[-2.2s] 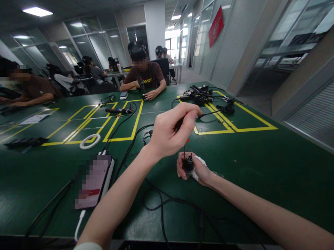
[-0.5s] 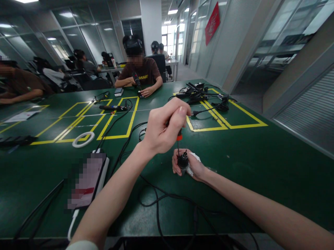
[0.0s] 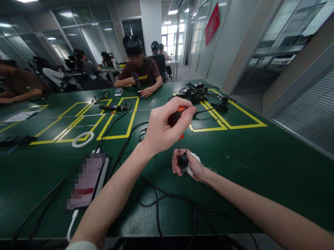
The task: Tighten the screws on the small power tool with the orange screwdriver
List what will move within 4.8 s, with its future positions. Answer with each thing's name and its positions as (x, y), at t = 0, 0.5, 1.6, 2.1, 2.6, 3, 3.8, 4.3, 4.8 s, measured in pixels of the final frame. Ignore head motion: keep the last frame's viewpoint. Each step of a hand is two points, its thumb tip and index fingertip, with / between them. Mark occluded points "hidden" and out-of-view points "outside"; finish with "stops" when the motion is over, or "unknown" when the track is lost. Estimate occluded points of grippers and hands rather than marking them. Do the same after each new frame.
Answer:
left hand: (196, 110)/(192, 115) (187, 108)/(188, 121) (193, 115)/(193, 116) (193, 114)/(190, 119) (198, 116)/(182, 121) (196, 116)/(186, 119) (190, 113)/(186, 121) (195, 115)/(178, 124) (195, 115)/(195, 113)

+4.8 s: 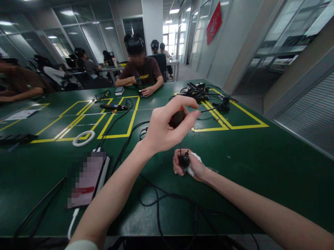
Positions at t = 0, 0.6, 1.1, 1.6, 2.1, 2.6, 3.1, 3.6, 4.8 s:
orange and black screwdriver: (180, 135) (182, 134) (184, 134) (183, 134) (185, 133) (187, 132) stops
left hand: (198, 114)/(197, 112) (198, 115)/(199, 111) (198, 115)/(202, 107) (190, 113)/(204, 102) (191, 111)/(204, 101) (199, 114)/(204, 103) (194, 111)/(202, 104) (195, 112)/(208, 106) (192, 112)/(204, 106)

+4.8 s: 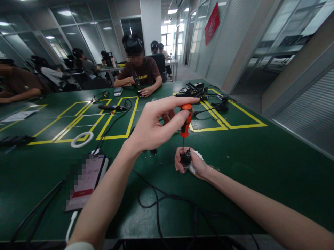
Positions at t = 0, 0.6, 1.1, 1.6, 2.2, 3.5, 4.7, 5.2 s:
left hand: (191, 113)/(203, 106) (195, 115)/(193, 107) (190, 121)/(194, 106) (187, 123)/(196, 105) (192, 136)/(196, 112) (192, 135)/(190, 130) (196, 138)/(190, 123) (192, 139)/(195, 129)

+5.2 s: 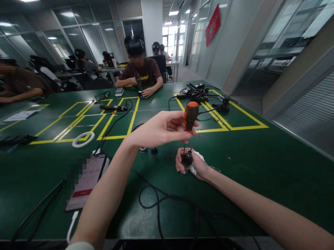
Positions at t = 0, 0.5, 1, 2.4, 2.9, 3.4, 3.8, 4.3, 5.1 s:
orange and black screwdriver: (188, 131) (191, 132) (187, 132) (189, 130) (188, 129) (190, 129) (188, 129) (194, 128) (220, 160)
small black and silver power tool: (187, 160) (188, 161) (188, 161) (187, 161) (187, 161) (187, 161) (187, 161) (185, 160) (176, 172)
left hand: (194, 139)/(197, 130) (194, 142)/(196, 134) (197, 145)/(188, 132) (192, 141)/(194, 132) (190, 140)/(192, 133) (193, 140)/(193, 135) (188, 145)/(188, 135) (190, 171)/(189, 163) (177, 177)/(177, 170)
right hand: (179, 150)/(181, 161) (179, 150)/(181, 161) (179, 150)/(181, 161) (179, 151)/(181, 161) (182, 143)/(181, 149) (201, 109)/(194, 104) (182, 112)/(179, 110) (190, 111)/(187, 110) (231, 151)/(226, 153)

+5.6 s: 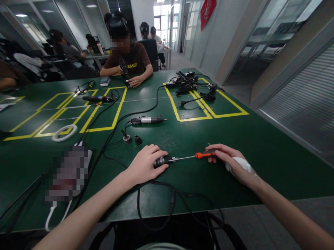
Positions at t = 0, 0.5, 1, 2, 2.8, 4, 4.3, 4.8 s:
orange and black screwdriver: (200, 156) (199, 157) (198, 158) (198, 157) (203, 128) (149, 130) (135, 133) (131, 132)
small black and silver power tool: (160, 162) (158, 163) (159, 162) (164, 161) (173, 150) (157, 155) stops
left hand: (166, 165)/(167, 157) (165, 164)/(165, 160) (165, 163)/(170, 158) (170, 164)/(173, 159) (176, 153)/(179, 150) (152, 135)/(152, 120) (145, 134)/(121, 92) (134, 129)/(116, 96)
right hand: (211, 150)/(204, 150) (210, 155)/(203, 153) (210, 156)/(203, 155) (207, 154)/(202, 152) (211, 114)/(209, 108) (150, 120)/(136, 106) (169, 150)/(164, 141) (158, 163)/(155, 154)

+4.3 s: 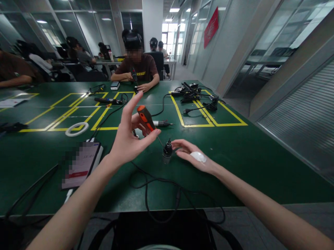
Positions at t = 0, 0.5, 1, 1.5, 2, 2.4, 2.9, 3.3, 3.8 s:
orange and black screwdriver: (153, 129) (149, 129) (143, 140) (137, 153) (134, 155) (135, 159) (135, 160) (133, 157) (135, 157)
left hand: (161, 131)/(145, 96) (151, 126)/(141, 98) (143, 137)/(135, 126) (136, 149)/(127, 145) (132, 154)/(123, 152) (134, 158)/(125, 158) (135, 160)/(127, 160) (133, 158)/(125, 158) (135, 157)/(128, 157)
right hand: (176, 150)/(171, 142) (165, 161)/(162, 153) (173, 159)/(168, 158) (174, 159)/(169, 158) (175, 142)/(172, 145) (176, 135)/(175, 137) (174, 133)/(174, 138) (167, 139)/(167, 146) (167, 139)/(167, 146)

